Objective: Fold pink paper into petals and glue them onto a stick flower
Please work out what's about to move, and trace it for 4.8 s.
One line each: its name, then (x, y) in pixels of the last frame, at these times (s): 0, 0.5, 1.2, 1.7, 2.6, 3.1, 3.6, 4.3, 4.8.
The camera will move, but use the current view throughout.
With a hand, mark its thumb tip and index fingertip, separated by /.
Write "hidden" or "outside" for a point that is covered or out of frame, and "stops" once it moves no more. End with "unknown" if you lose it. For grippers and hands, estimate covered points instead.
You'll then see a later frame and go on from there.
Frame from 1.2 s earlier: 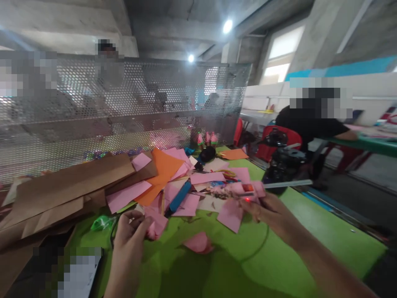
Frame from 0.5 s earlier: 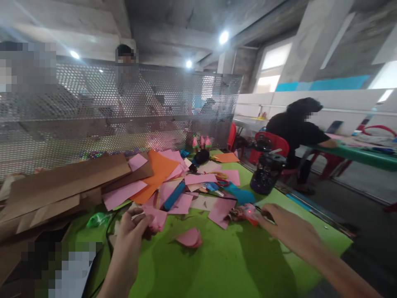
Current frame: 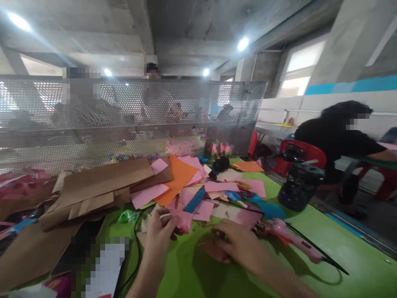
folded pink paper petal: (215, 250) (211, 220) (199, 228) (199, 227) (201, 226) (201, 226) (201, 226) (204, 228) (204, 228)
folded pink paper petal: (181, 221) (187, 222) (187, 227) (188, 229) hidden hidden hidden hidden hidden
left hand: (179, 213)/(169, 213) (185, 217)/(179, 217) (189, 215)/(184, 221) (188, 215)/(185, 223) (188, 217)/(187, 221) (188, 217)/(187, 222) (188, 218)/(188, 222) (194, 219)/(187, 220) (194, 219)/(186, 220)
right hand: (222, 241)/(213, 238) (212, 213)/(210, 215) (206, 223)/(207, 226) (206, 222)/(207, 227) (207, 221)/(209, 227) (207, 220)/(209, 227) (208, 221)/(209, 227) (209, 222)/(210, 225) (208, 222)/(216, 222)

